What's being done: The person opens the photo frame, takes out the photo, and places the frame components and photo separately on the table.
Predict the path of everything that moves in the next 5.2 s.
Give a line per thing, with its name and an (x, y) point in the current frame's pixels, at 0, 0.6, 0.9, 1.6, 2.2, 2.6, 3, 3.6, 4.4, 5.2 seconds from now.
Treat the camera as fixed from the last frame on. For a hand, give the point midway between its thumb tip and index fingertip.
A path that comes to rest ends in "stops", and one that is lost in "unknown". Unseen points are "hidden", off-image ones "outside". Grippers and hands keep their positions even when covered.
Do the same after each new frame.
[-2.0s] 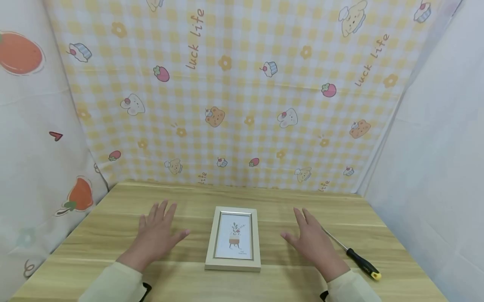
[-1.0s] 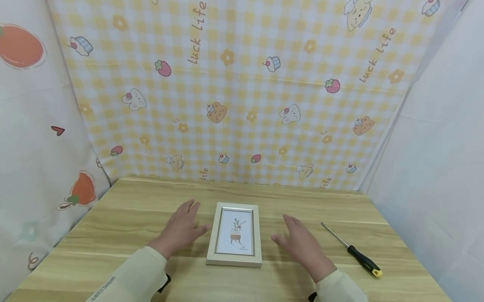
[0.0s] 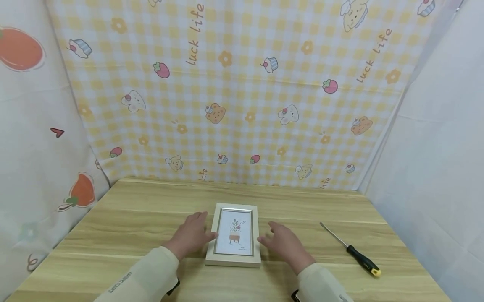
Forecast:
left hand: (207, 225) (207, 229) (208, 232) (210, 240) (211, 242) (212, 243) (214, 245) (216, 246) (218, 248) (220, 237)
right hand: (262, 233) (256, 234) (254, 235) (253, 242) (252, 244) (254, 245) (255, 247) (258, 248) stops

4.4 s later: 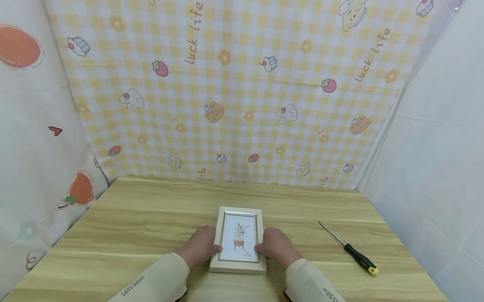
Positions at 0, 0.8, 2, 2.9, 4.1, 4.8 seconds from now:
left hand: (217, 246) (218, 236) (218, 239) (216, 243) (227, 240) (231, 238)
right hand: (258, 249) (257, 248) (259, 244) (255, 245) (252, 233) (249, 225)

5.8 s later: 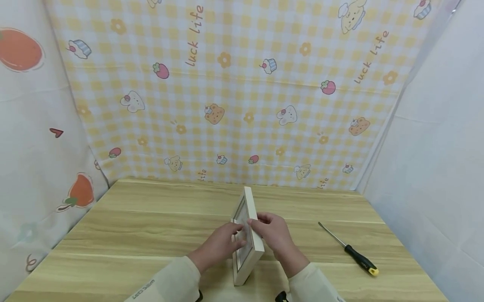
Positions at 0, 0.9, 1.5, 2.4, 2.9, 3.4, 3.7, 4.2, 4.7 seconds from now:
light wooden photo frame: (247, 236) (254, 237) (251, 237) (249, 237) (248, 238) (245, 239) (241, 240) (238, 242) (234, 244)
left hand: (241, 238) (251, 238) (237, 211) (241, 215) (238, 216) (233, 217) (227, 220) (220, 223) (211, 227)
right hand: (248, 219) (249, 221) (245, 223) (249, 220) (259, 235) (250, 246) (248, 249) stops

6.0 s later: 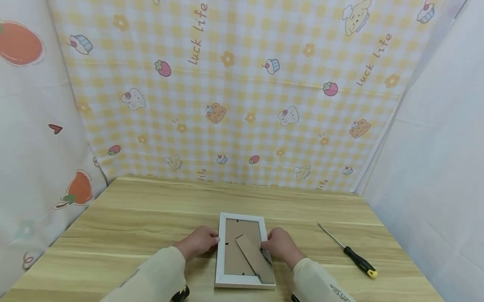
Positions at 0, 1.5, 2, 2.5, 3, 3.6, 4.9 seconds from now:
right hand: (264, 249) (260, 251) (259, 251) (259, 250) (260, 242) (262, 238) (275, 239)

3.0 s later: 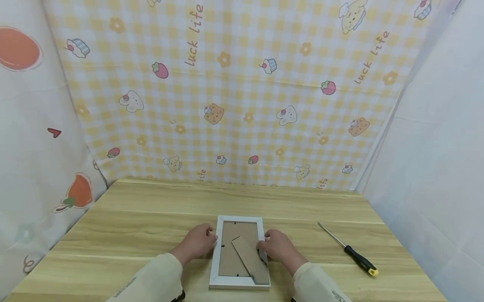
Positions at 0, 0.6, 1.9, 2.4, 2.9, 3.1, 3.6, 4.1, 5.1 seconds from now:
left hand: (211, 236) (207, 233) (220, 235) (232, 241) (243, 247) (248, 248) (257, 253) (264, 255) (266, 261)
right hand: (260, 242) (262, 238) (275, 239) (292, 238) (309, 239) (314, 240) (327, 244) (343, 245) (351, 258)

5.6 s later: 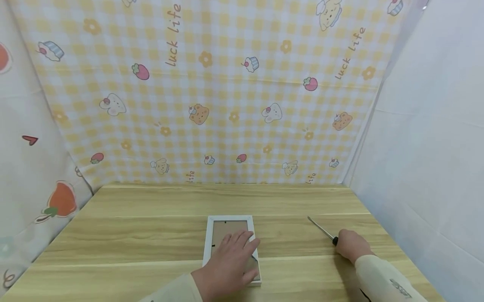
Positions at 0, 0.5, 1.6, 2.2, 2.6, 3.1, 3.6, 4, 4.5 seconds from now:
black and yellow screwdriver: (340, 244) (341, 242) (328, 232) (301, 230) (281, 236) (258, 247) (249, 257) (247, 254) (244, 249)
left hand: (255, 257) (251, 258) (236, 248) (234, 247) (234, 248) (232, 245) (228, 256) (226, 258) (223, 257)
right hand: (339, 248) (341, 245) (327, 240) (301, 239) (281, 246) (261, 257) (252, 268) (245, 262) (235, 253)

